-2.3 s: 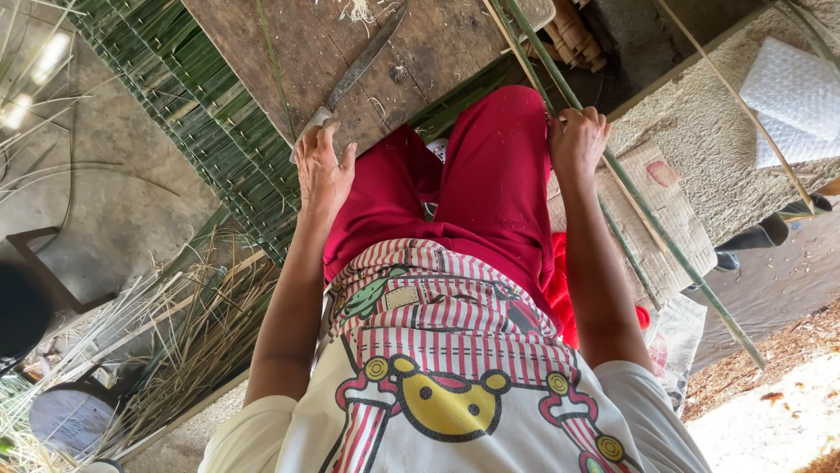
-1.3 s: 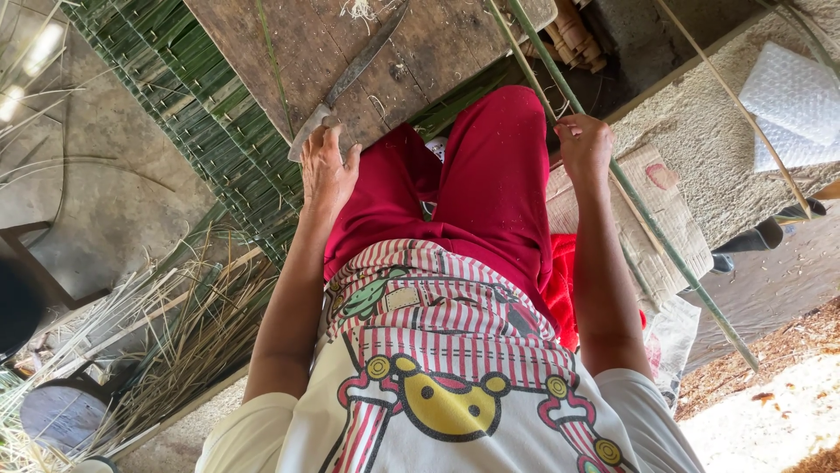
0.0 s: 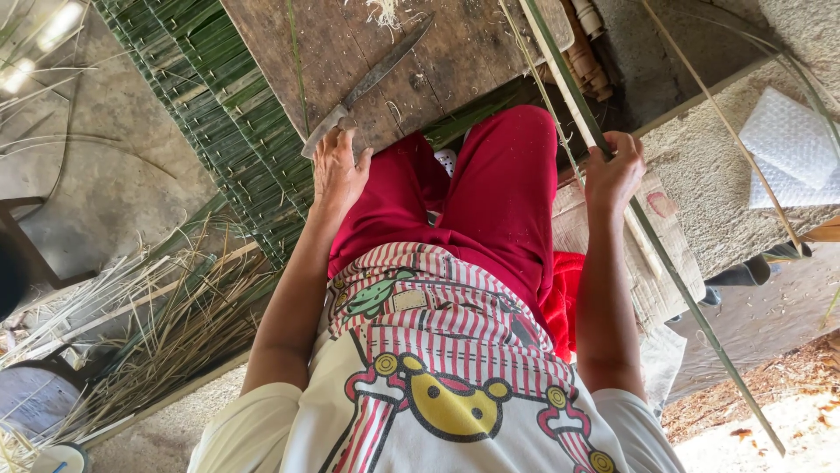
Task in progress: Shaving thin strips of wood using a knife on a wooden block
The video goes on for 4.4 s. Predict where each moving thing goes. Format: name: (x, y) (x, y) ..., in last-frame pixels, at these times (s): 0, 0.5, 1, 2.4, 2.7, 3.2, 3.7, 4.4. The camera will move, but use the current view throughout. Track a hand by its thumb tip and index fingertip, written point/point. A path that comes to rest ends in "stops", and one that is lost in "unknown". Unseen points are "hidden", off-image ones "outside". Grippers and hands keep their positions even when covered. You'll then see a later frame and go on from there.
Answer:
long bamboo strip with green skin and pale inside: (635, 206) (640, 218) (638, 219) (578, 193) (563, 176) (543, 178) (525, 179) (587, 175)
left hand: (370, 151)/(355, 131) (357, 142)/(343, 122) (363, 130)/(355, 112) (397, 59)/(412, 56) (417, 79)/(427, 83) (440, 100)/(447, 109) (442, 117)/(450, 124) (379, 119)/(370, 112)
right hand: (593, 151)/(603, 142) (612, 165)/(617, 158) (621, 201)/(627, 191) (637, 243)/(642, 226) (653, 234)/(662, 220) (545, 210)/(539, 217) (573, 204)/(564, 171) (649, 227)/(650, 218)

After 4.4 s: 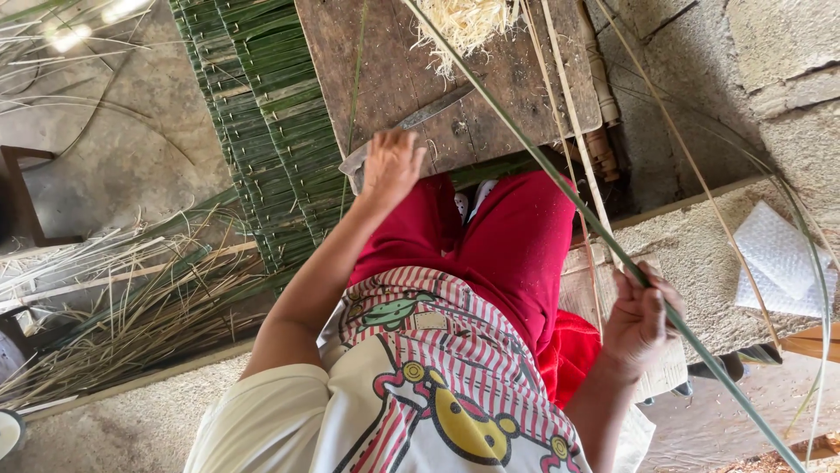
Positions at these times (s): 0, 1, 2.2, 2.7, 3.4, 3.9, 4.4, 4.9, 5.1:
metal knife with grey handle: (413, 120) (410, 126) (382, 128) (399, 126) (401, 128) (406, 125) (401, 105) (402, 128) (398, 124)
long bamboo strip with green skin and pale inside: (604, 234) (626, 257) (624, 245) (636, 234) (633, 235) (631, 234) stops
left hand: (422, 146)/(414, 138) (381, 144)/(379, 140) (382, 154)/(374, 115) (392, 157)/(393, 124) (398, 161)/(397, 129) (396, 161)/(402, 125) (399, 139)/(396, 113) (398, 162)/(396, 127) (393, 159)/(394, 126)
right hand: (654, 291)/(656, 284) (678, 309)/(685, 298) (689, 301)/(698, 293) (723, 295)/(723, 294) (726, 292)/(727, 290) (729, 296)/(734, 292) stops

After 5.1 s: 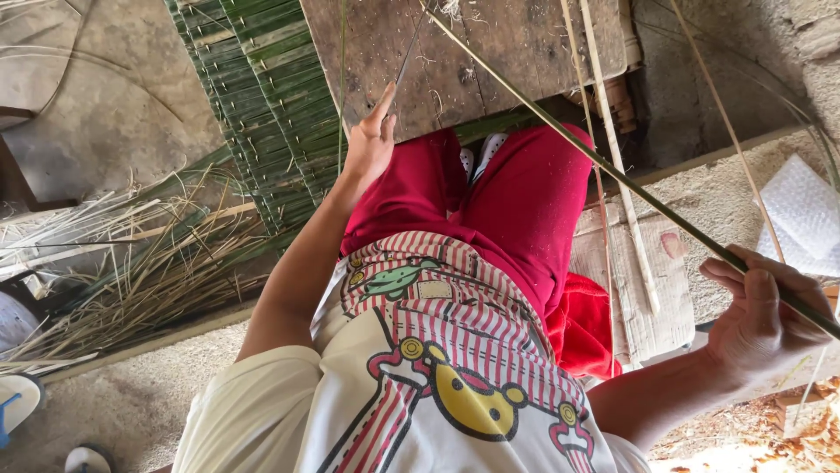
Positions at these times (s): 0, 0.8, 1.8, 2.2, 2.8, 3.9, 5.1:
metal knife with grey handle: (396, 81) (395, 77) (399, 76) (395, 94) (396, 86) (397, 89) (398, 59)
long bamboo strip with green skin and pale inside: (650, 200) (650, 202) (642, 177) (641, 181) (638, 168) (641, 155) (639, 152)
left hand: (392, 121)/(391, 84) (391, 116)/(389, 78) (391, 120)/(390, 85) (391, 125)/(387, 87) (394, 131)/(388, 93) (393, 126)/(389, 89) (394, 101)/(390, 68)
right hand: (759, 270)/(765, 263) (756, 266)/(760, 257) (794, 254)/(791, 249) (790, 254)/(785, 249) (803, 252)/(802, 249) (827, 265)/(823, 247) outside/(826, 234)

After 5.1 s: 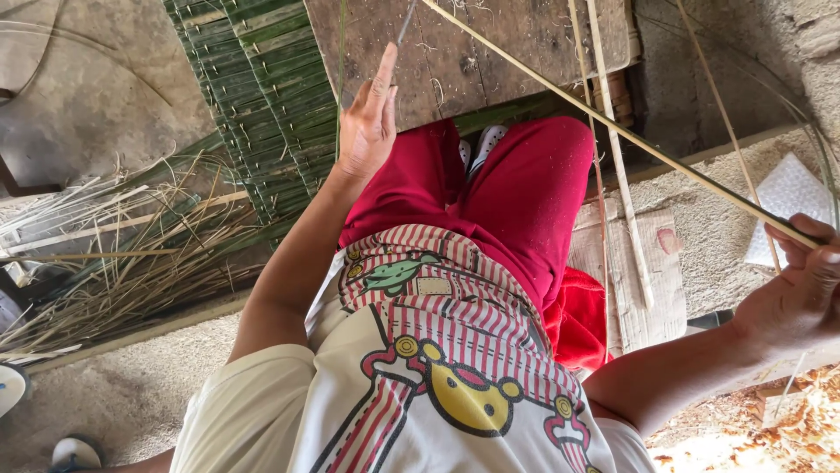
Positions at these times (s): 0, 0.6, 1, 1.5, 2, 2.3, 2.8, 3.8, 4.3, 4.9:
metal knife with grey handle: (398, 45) (395, 81) (396, 76) (396, 76) (394, 73) (393, 74) (394, 75) (402, 73) (405, 47) (400, 67)
long bamboo strip with green skin and pale inside: (643, 143) (645, 149) (647, 161) (650, 157) (652, 148) (651, 152) (656, 157) (652, 161) (650, 152) (652, 153)
left hand: (393, 88)/(390, 53) (391, 112)/(389, 75) (391, 113)/(390, 75) (392, 117)/(389, 77) (389, 116)/(387, 77) (389, 116)/(386, 77) (389, 117)/(388, 78) (395, 112)/(396, 73) (395, 93)/(392, 58) (397, 105)/(395, 67)
right hand: outside/(831, 229) (824, 253)/(832, 236) (800, 257)/(812, 267) (810, 267)/(834, 254) (806, 267)/outside (803, 261)/outside (805, 263)/outside (799, 262)/outside (809, 257)/(805, 249) (814, 261)/outside

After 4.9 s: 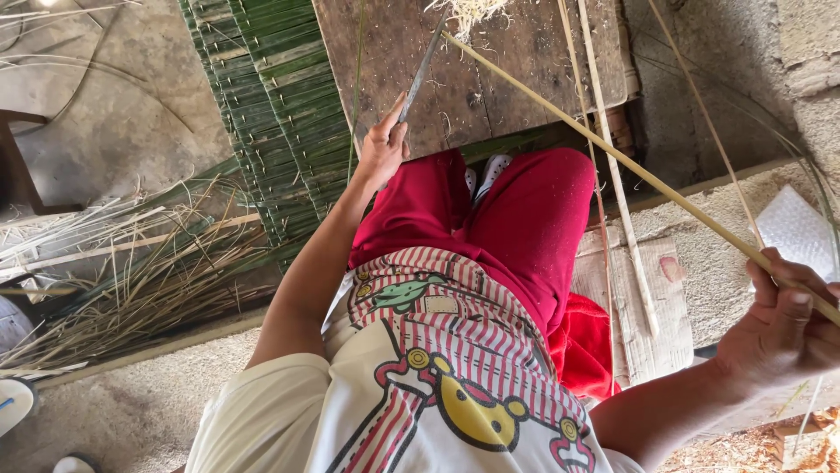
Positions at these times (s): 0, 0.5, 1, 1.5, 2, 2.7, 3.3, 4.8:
metal knife with grey handle: (411, 95) (405, 68) (406, 86) (418, 63) (407, 88) (414, 82) (424, 81) (439, 74)
long bamboo strip with green skin and pale inside: (650, 179) (647, 179) (649, 180) (645, 176) (647, 179) (644, 191) (638, 219) (614, 245)
left hand: (406, 129)/(406, 94) (401, 109)/(396, 71) (400, 121)/(401, 86) (405, 104)/(409, 72) (400, 118)/(399, 89) (405, 120)/(409, 85) (419, 116)/(421, 80) (427, 110)/(434, 76)
right hand: (808, 285)/(833, 269) (803, 284)/(828, 272) (801, 287)/(828, 275) (809, 282)/(827, 269) (804, 278)/(830, 271) (783, 276)/(790, 278) (726, 285)/(708, 293) (549, 133)/(547, 130)

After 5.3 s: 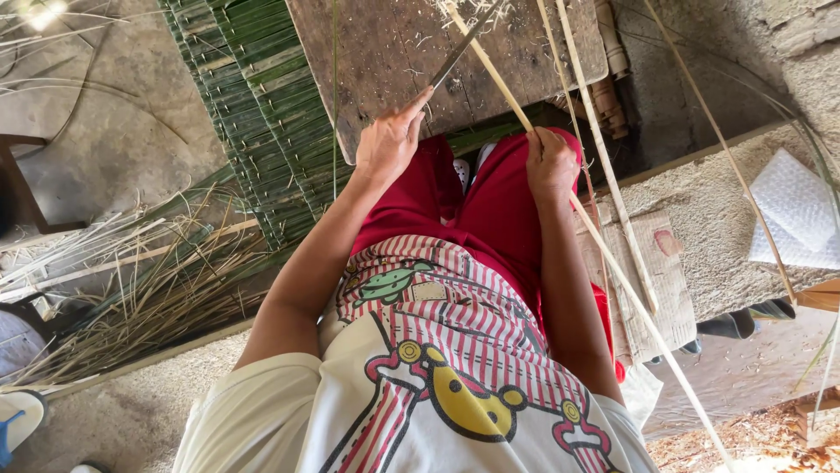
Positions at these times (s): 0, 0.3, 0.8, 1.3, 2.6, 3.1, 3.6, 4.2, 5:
metal knife with grey handle: (438, 79) (432, 84) (429, 83) (434, 77) (412, 88) (366, 11) (378, 80) (385, 28) (401, 63)
long bamboo strip with green skin and pale inside: (598, 240) (596, 240) (597, 244) (597, 250) (575, 241) stops
left hand: (418, 111)/(429, 86) (415, 116)/(424, 91) (409, 116)/(422, 90) (410, 112)/(424, 84) (395, 109)/(404, 92) (367, 17)/outside (365, 98)/(372, 79) (371, 46)/(379, 28) (384, 90)/(389, 70)
right hand: (534, 133)/(535, 132) (527, 133)/(531, 131) (527, 135)/(531, 134) (526, 143)/(528, 143) (538, 152)/(537, 149) stops

